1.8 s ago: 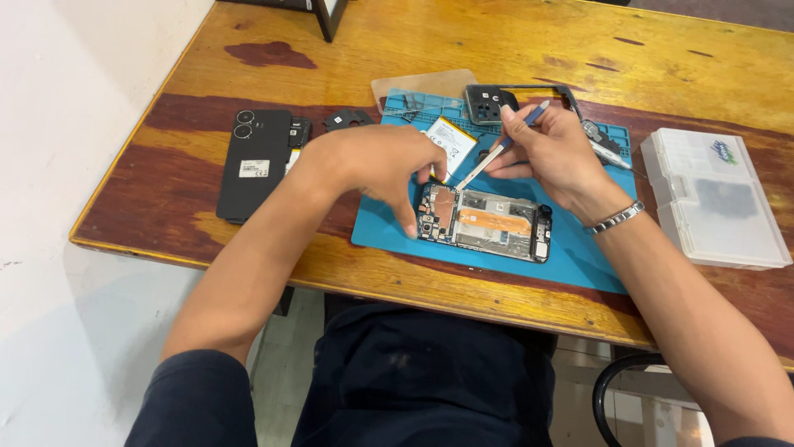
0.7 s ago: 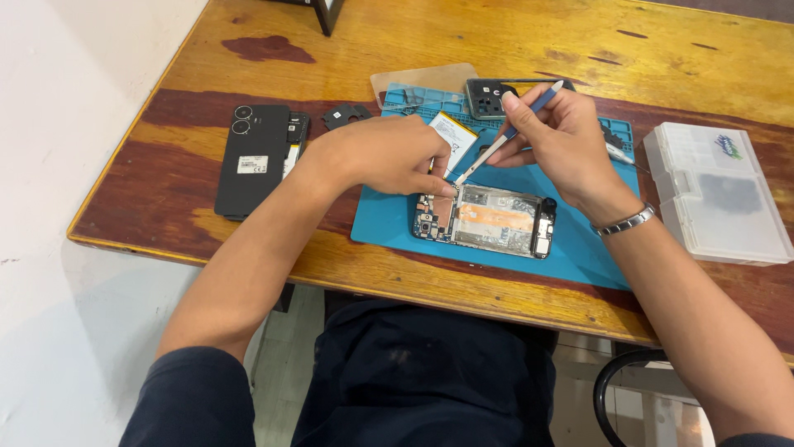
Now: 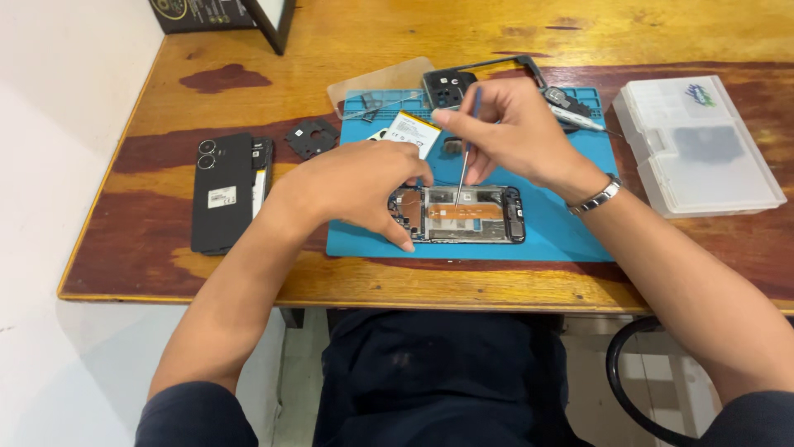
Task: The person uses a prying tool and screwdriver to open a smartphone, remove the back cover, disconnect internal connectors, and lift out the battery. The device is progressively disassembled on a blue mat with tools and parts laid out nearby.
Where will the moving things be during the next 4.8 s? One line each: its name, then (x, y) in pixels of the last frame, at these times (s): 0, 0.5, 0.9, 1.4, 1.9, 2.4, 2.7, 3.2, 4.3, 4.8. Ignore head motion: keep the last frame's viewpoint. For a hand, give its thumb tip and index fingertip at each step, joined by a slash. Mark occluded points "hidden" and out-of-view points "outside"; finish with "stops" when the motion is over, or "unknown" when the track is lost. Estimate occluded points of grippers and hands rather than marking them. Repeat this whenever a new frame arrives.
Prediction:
opened smartphone chassis: (457, 215) (455, 217) (455, 216) (455, 218) (449, 217) (423, 159) (417, 206) (415, 210) (399, 218) (414, 231)
blue-handled metal prying tool: (469, 140) (450, 163) (455, 169) (455, 175) (447, 180) (450, 110) (429, 137) (426, 148) (393, 187) (334, 123)
left hand: (406, 251)/(422, 181) (388, 253)/(417, 180) (384, 252)/(408, 182) (423, 184)/(405, 191) (421, 186)/(404, 197) (410, 97)/(396, 120) (421, 120)/(417, 150) (419, 114)/(411, 156) (413, 137)/(411, 152) (424, 150)/(414, 172)
right hand: (444, 115)/(464, 134) (442, 140)/(446, 149) (449, 152)/(454, 159) (451, 165)/(455, 171) (448, 167)/(449, 171) (473, 87)/(470, 97) (448, 133)/(440, 126) (438, 159)/(429, 149) (441, 195)/(391, 200) (331, 115)/(328, 106)

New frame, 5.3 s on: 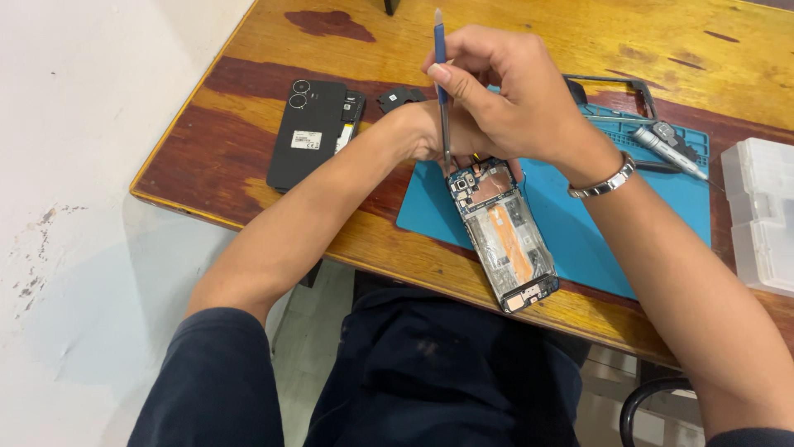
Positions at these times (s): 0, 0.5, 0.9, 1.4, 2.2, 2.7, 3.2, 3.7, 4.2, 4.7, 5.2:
opened smartphone chassis: (501, 233) (503, 231) (551, 190) (545, 209) (536, 206) (535, 201) (528, 201) (532, 211) (539, 212) (536, 205) (534, 204)
blue-handled metal prying tool: (443, 89) (447, 96) (588, 64) (570, 158) (544, 173) (486, 199) (435, 183) (514, 200) (559, 158) (553, 200) (564, 217)
left hand: (525, 156)/(512, 173) (527, 154)/(516, 171) (521, 128)/(532, 136) (469, 234)/(523, 171) (458, 222)/(490, 167) (457, 210)/(489, 164) (465, 174)/(494, 163) (485, 190)/(492, 170) (490, 190)/(495, 168) (470, 231)/(490, 167) (468, 231)/(483, 170)
right hand: (434, 77)/(435, 74) (441, 71)/(445, 73) (645, 2)/(628, 20) (595, 137)/(578, 143) (550, 167)/(537, 171) (475, 219)/(460, 200) (438, 201)/(422, 196) (502, 220)/(482, 206) (552, 163)/(532, 161) (513, 208)/(521, 229) (528, 215)/(519, 217)

